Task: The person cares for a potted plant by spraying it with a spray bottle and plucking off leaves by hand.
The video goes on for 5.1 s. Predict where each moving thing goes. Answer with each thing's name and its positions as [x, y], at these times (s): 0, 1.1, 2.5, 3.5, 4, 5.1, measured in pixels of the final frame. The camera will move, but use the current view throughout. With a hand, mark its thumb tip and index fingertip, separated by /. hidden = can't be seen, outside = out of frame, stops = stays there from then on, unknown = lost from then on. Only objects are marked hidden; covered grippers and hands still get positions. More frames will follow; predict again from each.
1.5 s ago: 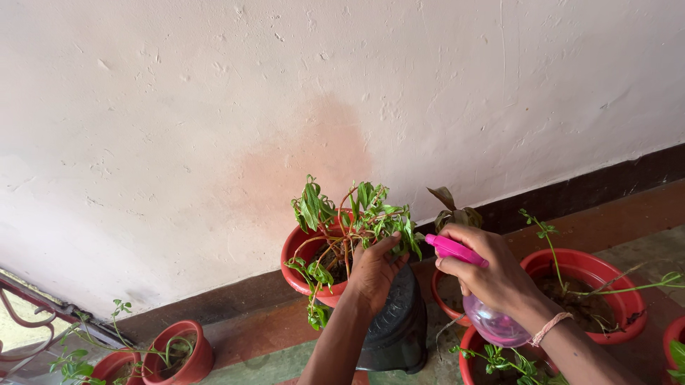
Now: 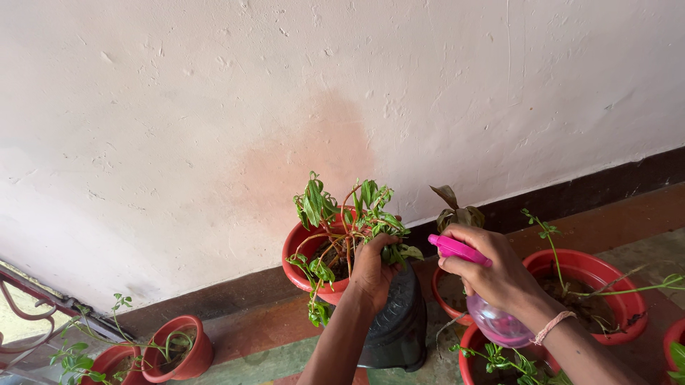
pink spray bottle: [485, 295] [475, 290] [480, 294] [469, 299] [455, 298] [439, 299]
left hand: [392, 236]/[397, 228] [381, 221]/[394, 224] [371, 274]/[371, 249] [342, 286]/[345, 291] [335, 270]/[334, 288] [354, 246]/[342, 230]
right hand: [437, 259]/[446, 264] [433, 257]/[438, 254] [432, 262]/[441, 263] [416, 268]/[421, 267] [408, 269]/[412, 260] [392, 276]/[395, 269]

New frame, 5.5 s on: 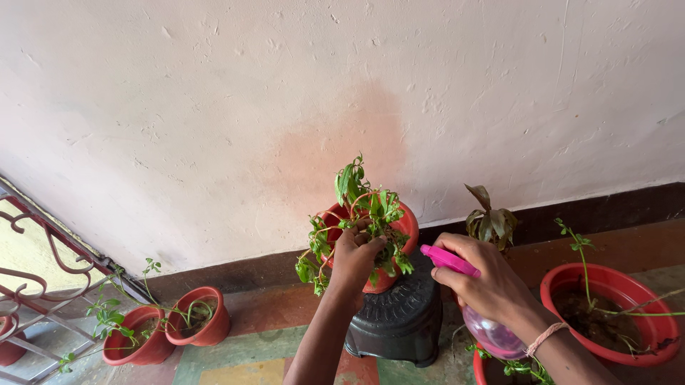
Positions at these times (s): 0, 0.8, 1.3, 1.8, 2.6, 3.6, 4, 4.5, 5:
pink spray bottle: [482, 305] [478, 296] [479, 300] [481, 297] [464, 290] [428, 307] [439, 306] [447, 314] [458, 322]
left hand: [381, 236]/[373, 222] [387, 238]/[375, 215] [397, 243]/[392, 228] [370, 228]/[362, 232] [342, 234]/[342, 236] [350, 244]/[346, 230] [353, 255]/[343, 253] [376, 266]/[375, 265] [367, 252]/[374, 248]
right hand: [429, 269]/[439, 271] [438, 261]/[444, 257] [437, 265]/[445, 268] [436, 264]/[442, 259] [424, 253]/[426, 248] [381, 267]/[384, 257] [391, 269]/[395, 255] [394, 277]/[405, 266] [400, 282]/[410, 270]

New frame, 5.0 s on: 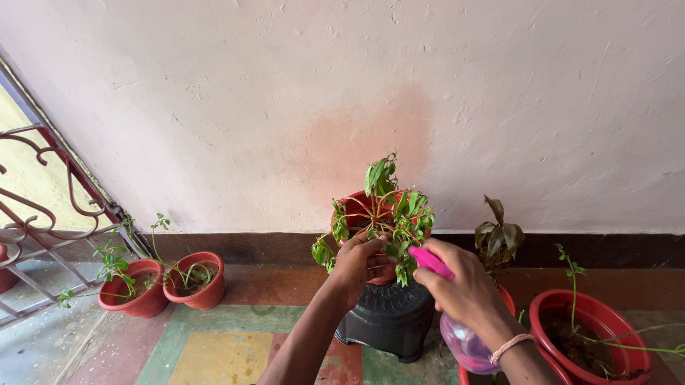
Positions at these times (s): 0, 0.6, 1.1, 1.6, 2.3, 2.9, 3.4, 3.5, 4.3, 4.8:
pink spray bottle: [460, 313] [470, 313] [483, 324] [493, 329] [513, 333] [488, 325] [465, 303] [464, 302] [433, 306] [440, 307]
left hand: [382, 238]/[388, 236] [390, 242]/[394, 242] [401, 249]/[394, 228] [373, 264]/[380, 271] [375, 256]/[342, 254] [339, 235]/[347, 230] [343, 237]/[332, 233] [334, 231]/[344, 228] [353, 225]/[372, 233] [362, 225]/[374, 228]
right hand: [413, 268]/[422, 260] [426, 264]/[436, 267] [437, 272]/[449, 276] [449, 279]/[456, 278] [470, 287]/[476, 279] [451, 280]/[460, 276] [430, 258]/[436, 253] [426, 258]/[431, 253] [394, 271]/[395, 265] [401, 266]/[404, 260]

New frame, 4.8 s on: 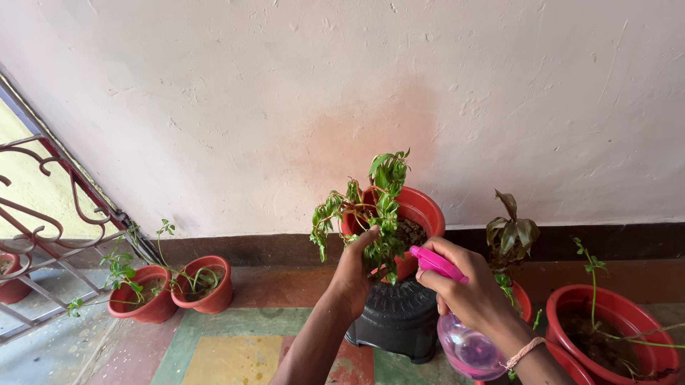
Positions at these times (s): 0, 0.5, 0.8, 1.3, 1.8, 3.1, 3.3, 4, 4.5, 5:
pink spray bottle: [460, 317] [474, 320] [481, 327] [484, 322] [468, 315] [451, 310] [453, 308] [444, 297] [441, 294] [448, 295]
left hand: [372, 230]/[384, 232] [382, 232]/[393, 237] [380, 229]/[400, 237] [363, 232]/[353, 229] [378, 226]/[347, 192] [388, 242]/[384, 227] [377, 242]/[369, 228] [378, 236]/[369, 214] [398, 221]/[398, 199] [386, 222]/[387, 205]
right hand: [416, 273]/[418, 267] [426, 273]/[425, 268] [431, 281]/[431, 263] [434, 276]/[440, 275] [420, 268]/[425, 264] [410, 268]/[413, 261] [413, 265]/[416, 260] [410, 256]/[410, 250] [412, 252]/[412, 245] [418, 251]/[418, 245]

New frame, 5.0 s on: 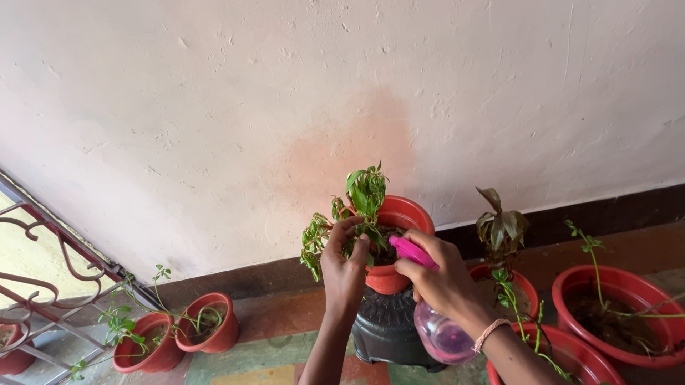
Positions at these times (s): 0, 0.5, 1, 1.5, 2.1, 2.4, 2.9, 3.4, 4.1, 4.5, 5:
pink spray bottle: [435, 302] [441, 305] [453, 294] [458, 306] [468, 304] [464, 303] [458, 310] [465, 308] [430, 292] [417, 277] [425, 278]
red pot with wilted green plant: [382, 241] [382, 241] [384, 242] [379, 241] [394, 248] [393, 248] [395, 248] [387, 262] [381, 257] stops
left hand: [363, 238]/[363, 221] [362, 252]/[342, 218] [404, 274]/[405, 254] [409, 272]/[406, 257] [398, 263]/[377, 277] [388, 259]/[373, 277] [393, 286]/[397, 282] [361, 299]/[377, 292] [360, 248]/[340, 223] [365, 244]/[346, 218] [371, 232]/[358, 208]
right hand: [398, 263]/[399, 256] [402, 265]/[400, 258] [417, 257]/[417, 246] [416, 273]/[419, 269] [431, 274]/[431, 271] [427, 275]/[427, 272] [423, 279]/[428, 275] [422, 277]/[423, 269] [399, 271]/[402, 232] [396, 251]/[392, 237] [394, 254]/[393, 242]

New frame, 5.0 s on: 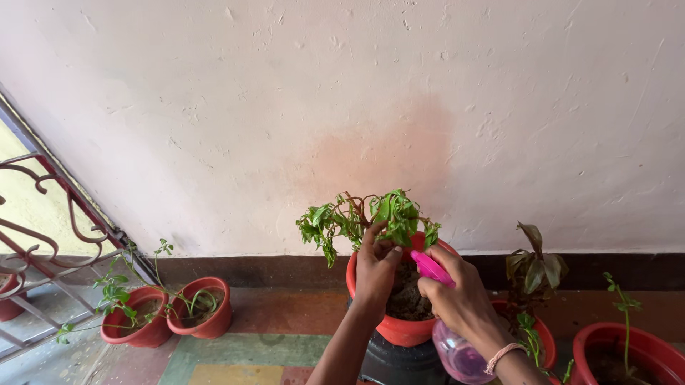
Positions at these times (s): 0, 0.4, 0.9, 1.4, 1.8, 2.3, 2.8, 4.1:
pink spray bottle: [454, 319] [459, 313] [453, 312] [454, 312] [459, 308] stops
left hand: [397, 252]/[387, 222] [396, 242]/[397, 236] [394, 231]/[394, 244] [390, 235]/[380, 228] [398, 237]/[365, 216] [411, 241]/[399, 209] [411, 238]/[393, 204] [422, 247]/[411, 214]
right hand: [423, 283]/[423, 269] [432, 282]/[428, 261] [426, 277]/[424, 261] [431, 277]/[426, 259] [435, 274]/[433, 261] stops

